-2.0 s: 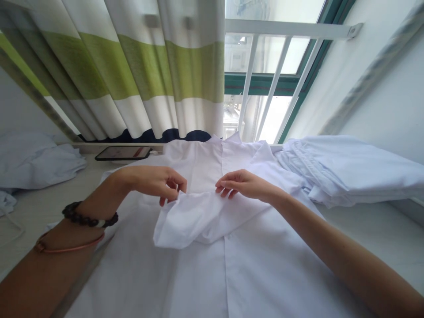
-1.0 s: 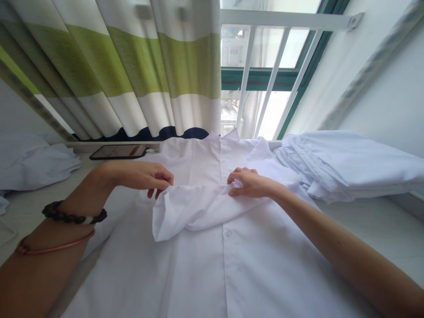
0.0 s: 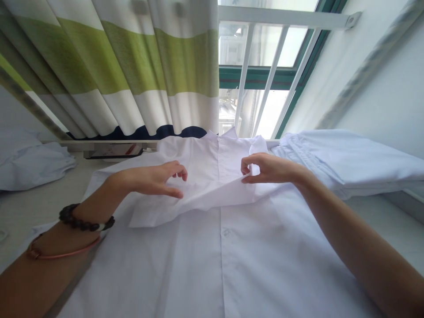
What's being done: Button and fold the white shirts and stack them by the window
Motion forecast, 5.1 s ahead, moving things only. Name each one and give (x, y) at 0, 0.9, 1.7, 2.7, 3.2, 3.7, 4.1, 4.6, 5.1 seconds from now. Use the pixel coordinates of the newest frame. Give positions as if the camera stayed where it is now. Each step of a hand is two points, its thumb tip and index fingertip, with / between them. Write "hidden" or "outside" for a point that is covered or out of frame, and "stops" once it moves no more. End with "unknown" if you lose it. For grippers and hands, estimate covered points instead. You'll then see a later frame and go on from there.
left hand: (180, 198)/(183, 184) (167, 208)/(176, 197) (140, 228)/(160, 205) (205, 223)/(197, 222) (208, 232)/(213, 198) (199, 212)/(199, 193) (219, 194)/(222, 178) (177, 204)/(176, 196) (153, 226)/(153, 210)
right hand: (244, 180)/(247, 177) (241, 162)/(243, 152) (250, 164)/(253, 157) unknown

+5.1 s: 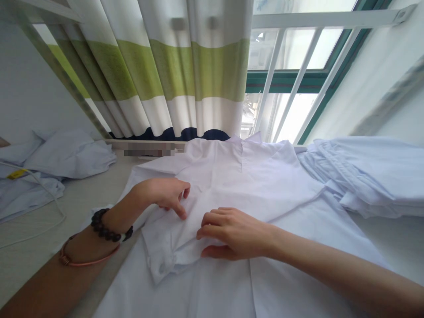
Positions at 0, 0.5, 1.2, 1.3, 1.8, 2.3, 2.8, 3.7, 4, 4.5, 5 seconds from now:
left hand: (185, 219)/(183, 204) (189, 210)/(183, 204) (205, 197)/(195, 199) (206, 195)/(198, 196) (199, 211)/(194, 203) (196, 202)/(191, 197) (229, 205)/(237, 192) (228, 227)/(235, 194) (231, 211)/(238, 194) (231, 216)/(241, 198) unknown
right hand: (202, 259)/(199, 243) (194, 266)/(182, 257) (183, 268)/(176, 263) (181, 267)/(173, 263) (179, 270)/(173, 263) (183, 273)/(174, 263) (204, 280)/(186, 266) (257, 173)/(257, 164) (256, 175)/(256, 164) (256, 175)/(256, 164) (268, 167)/(273, 158)

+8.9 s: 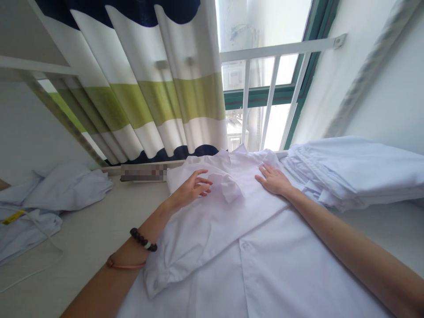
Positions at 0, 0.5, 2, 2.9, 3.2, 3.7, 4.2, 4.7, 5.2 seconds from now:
left hand: (211, 186)/(210, 173) (231, 189)/(231, 192) (219, 179)/(216, 181) (232, 185)/(228, 186) (232, 184)/(228, 185) (222, 162)/(216, 162) (239, 198)/(242, 191) (244, 192)/(241, 187) (236, 188)/(238, 189)

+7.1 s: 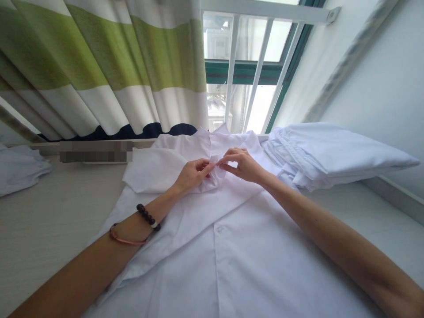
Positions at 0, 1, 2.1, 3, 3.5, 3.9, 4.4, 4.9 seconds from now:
left hand: (216, 164)/(217, 167) (214, 170)/(216, 174) (216, 175)/(214, 175) (217, 176)/(213, 181) (214, 180)/(217, 179) (214, 175)/(216, 173) (212, 177)/(213, 176) (210, 175)/(210, 173)
right hand: (220, 166)/(217, 167) (219, 168)/(218, 170) (217, 173)/(217, 174) (217, 175)/(220, 177) (216, 178)/(219, 175) (218, 173)/(219, 172) (219, 175)/(219, 177) (219, 174)/(220, 176)

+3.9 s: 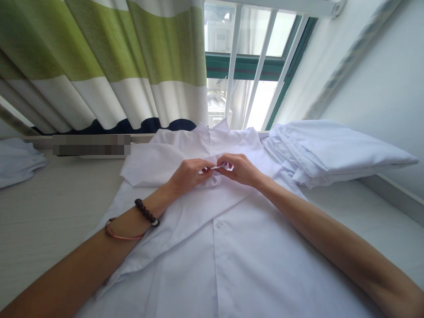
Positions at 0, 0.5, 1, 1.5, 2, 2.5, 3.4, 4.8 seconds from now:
right hand: (217, 169)/(218, 168) (219, 171)/(219, 174) (219, 170)/(219, 172) (219, 170)/(218, 171) (219, 167)/(217, 171) (217, 170)/(215, 172) (242, 164)/(238, 165) (239, 167)/(238, 166)

